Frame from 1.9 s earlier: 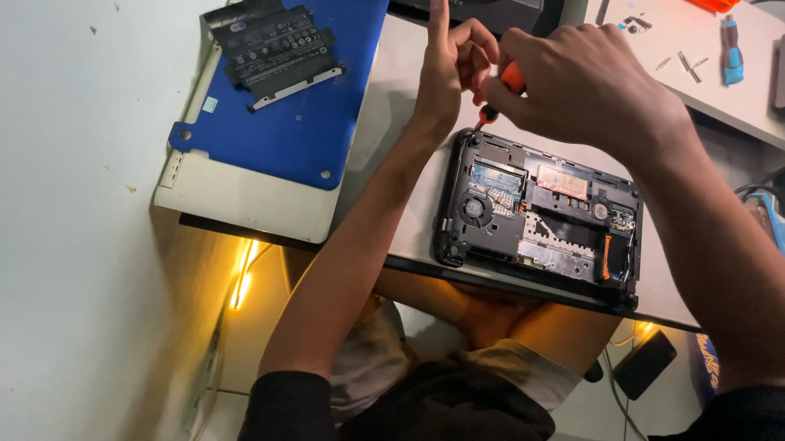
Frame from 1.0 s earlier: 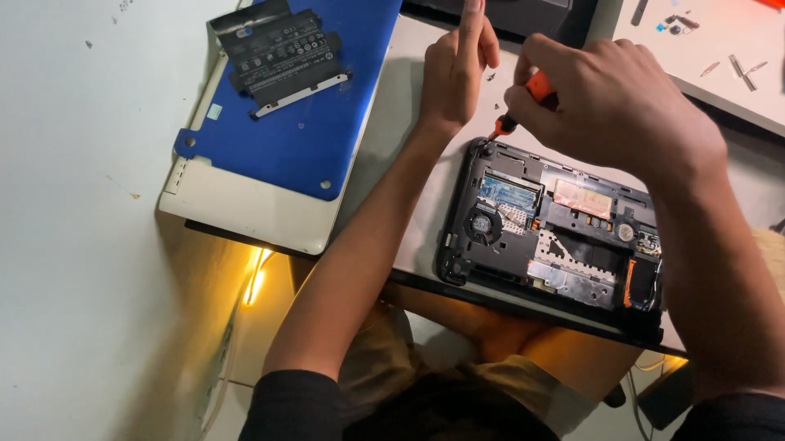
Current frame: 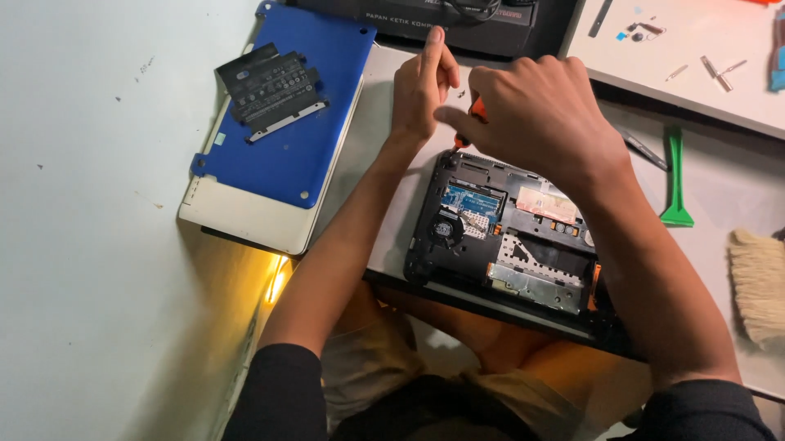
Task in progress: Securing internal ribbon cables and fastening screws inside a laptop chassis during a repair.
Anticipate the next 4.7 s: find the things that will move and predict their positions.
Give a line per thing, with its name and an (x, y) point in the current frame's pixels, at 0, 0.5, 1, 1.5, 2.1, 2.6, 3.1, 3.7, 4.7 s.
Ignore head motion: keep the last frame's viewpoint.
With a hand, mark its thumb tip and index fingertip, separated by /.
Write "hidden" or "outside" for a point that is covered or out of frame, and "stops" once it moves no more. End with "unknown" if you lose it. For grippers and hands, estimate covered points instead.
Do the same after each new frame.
orange and black screwdriver: (475, 114) (473, 120) (469, 111) (481, 110) (474, 123) (444, 117) (598, 95) (562, 125) (620, 168)
open black laptop chassis: (513, 243) (513, 243) (513, 243) (513, 243) (513, 243) (513, 243) (513, 243) (509, 225) (531, 243)
left hand: (438, 34)/(454, 93) (439, 37)/(454, 97) (443, 39)/(451, 96) (448, 45)/(462, 99) (444, 41)/(459, 93) (429, 49)/(442, 89) (457, 70)/(449, 88) (469, 92)/(470, 100) (548, 137)/(556, 129)
right hand: (450, 113)/(495, 111) (458, 109)/(498, 118) (453, 122)/(485, 102) (440, 116)/(499, 109) (457, 135)/(489, 114) (441, 127)/(460, 125) (571, 112)/(585, 82) (558, 130)/(563, 111) (608, 170)/(610, 155)

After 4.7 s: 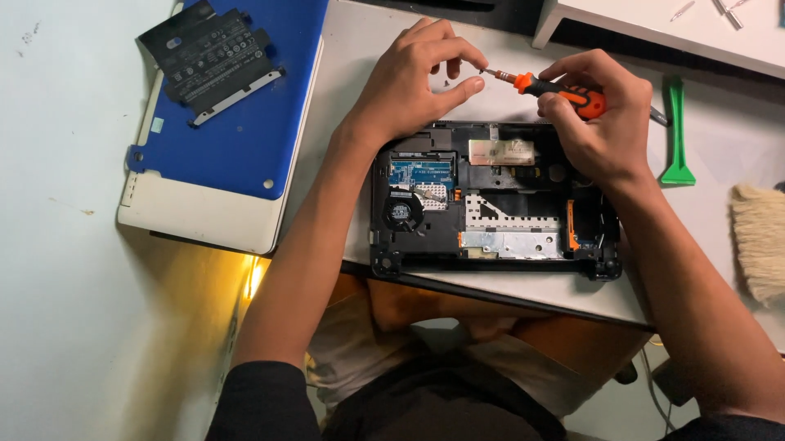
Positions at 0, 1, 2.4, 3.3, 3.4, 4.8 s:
orange and black screwdriver: (562, 94) (546, 107) (581, 151) (539, 151) (538, 151) (541, 141)
left hand: (478, 82)/(483, 71) (470, 92)/(469, 86) (481, 102)/(468, 103) (480, 101)/(462, 104) (477, 92)/(461, 103) (523, 190)/(527, 171)
right hand: (550, 100)/(547, 83) (536, 109)/(530, 95) (556, 153)/(566, 139) (516, 145)/(572, 149) (495, 149)/(584, 158) (495, 127)/(586, 146)

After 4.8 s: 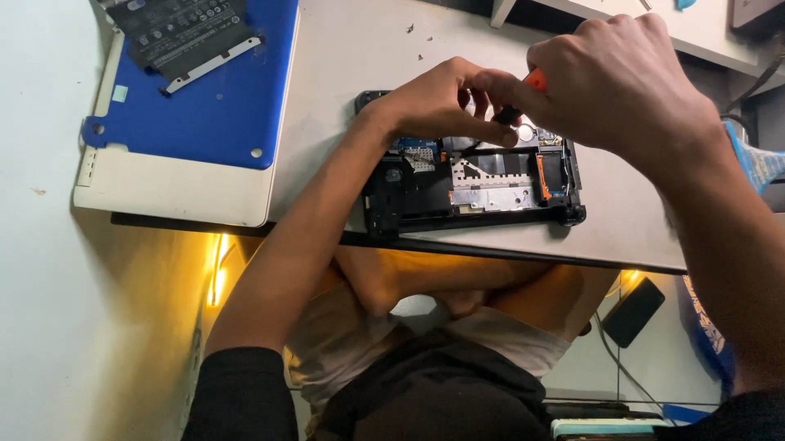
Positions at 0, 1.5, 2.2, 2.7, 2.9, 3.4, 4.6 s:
orange and black screwdriver: (525, 93) (522, 96) (518, 102) (525, 105) (526, 102) (520, 101) (522, 109)
left hand: (513, 138)/(512, 124) (483, 112)/(509, 116) (469, 87)/(496, 96) (473, 84)/(496, 95) (473, 81)/(496, 96) (436, 31)/(456, 53) (444, 34)/(455, 53)
right hand: (486, 81)/(560, 98) (503, 79)/(537, 88) (498, 126)/(528, 105) (505, 108)/(539, 94) (501, 136)/(533, 84) (496, 104)/(553, 101) (509, 123)/(517, 100)

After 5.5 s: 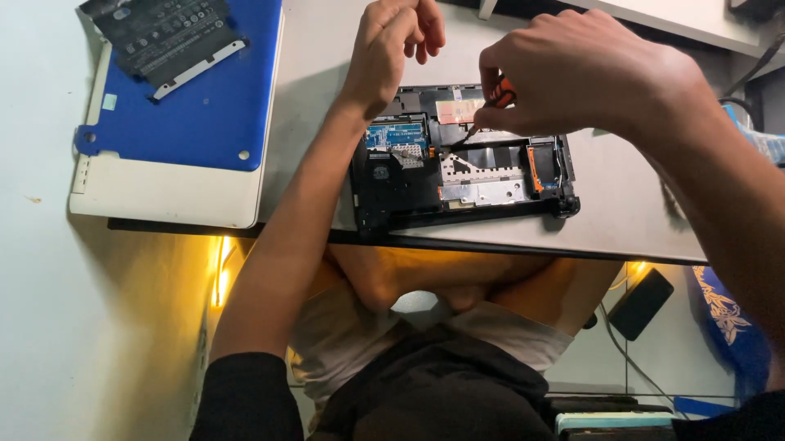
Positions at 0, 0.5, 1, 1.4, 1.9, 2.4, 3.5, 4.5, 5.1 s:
orange and black screwdriver: (499, 98) (497, 99) (497, 101) (502, 92) (502, 99) (488, 100) (499, 30) (507, 37) (623, 14)
left hand: (420, 31)/(437, 44) (437, 47)/(450, 65) (440, 53)/(452, 73) (440, 50)/(452, 71) (438, 50)/(452, 70) outside/(408, 20) (406, 17)/(411, 25) (430, 47)/(433, 42) (480, 80)/(472, 71)
right hand: (478, 128)/(501, 89) (478, 129)/(493, 74) (480, 119)/(522, 91) (472, 125)/(510, 84) (486, 125)/(508, 92) (466, 127)/(487, 104) (483, 29)/(483, 22) (494, 44)/(495, 26) (606, 18)/(614, 24)

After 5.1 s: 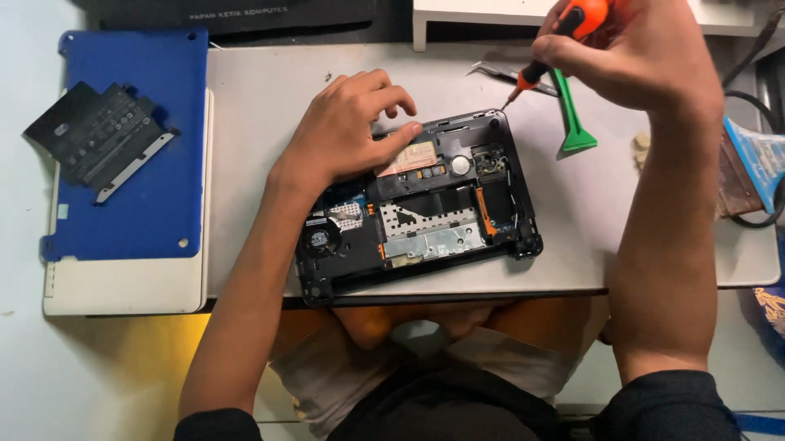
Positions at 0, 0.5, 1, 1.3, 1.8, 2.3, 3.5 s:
orange and black screwdriver: (562, 37) (553, 42) (539, 58) (529, 61) (531, 40) (521, 57) (517, 66)
left hand: (417, 128)/(409, 119) (465, 110)/(481, 108) (477, 136)/(482, 120) (474, 112)/(483, 114) (520, 103)/(510, 90) (518, 106)/(529, 95) (495, 87)/(493, 111)
right hand: (542, 44)/(553, 48) (532, 56)/(539, 57) (515, 78)/(532, 57) (495, 73)/(538, 66) (501, 37)/(549, 38) (490, 61)/(524, 16) (472, 65)/(549, 74)

